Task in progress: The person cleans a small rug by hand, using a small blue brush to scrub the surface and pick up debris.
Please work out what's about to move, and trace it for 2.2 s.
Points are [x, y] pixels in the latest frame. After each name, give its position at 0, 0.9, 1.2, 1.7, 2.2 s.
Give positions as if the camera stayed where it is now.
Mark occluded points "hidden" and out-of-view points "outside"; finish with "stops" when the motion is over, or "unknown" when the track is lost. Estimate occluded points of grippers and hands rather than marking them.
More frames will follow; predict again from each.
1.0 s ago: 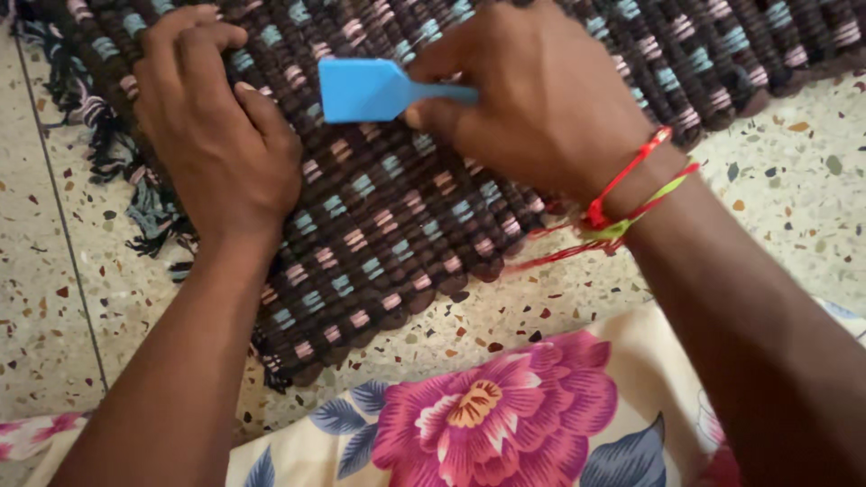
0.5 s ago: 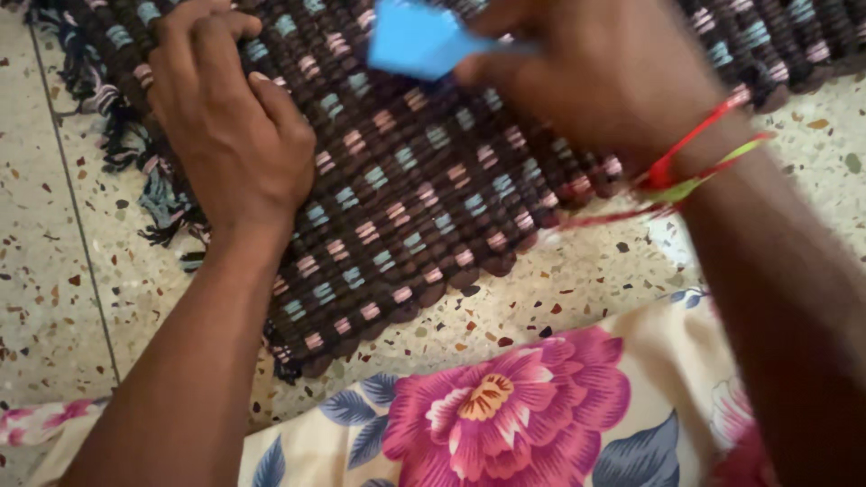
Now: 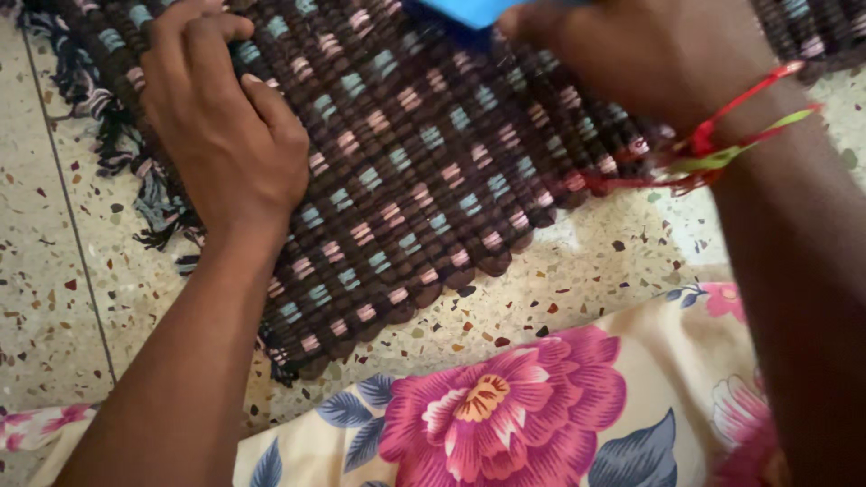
small blue scrub brush: [437, 42] [460, 36] [410, 65] [432, 45] [462, 25]

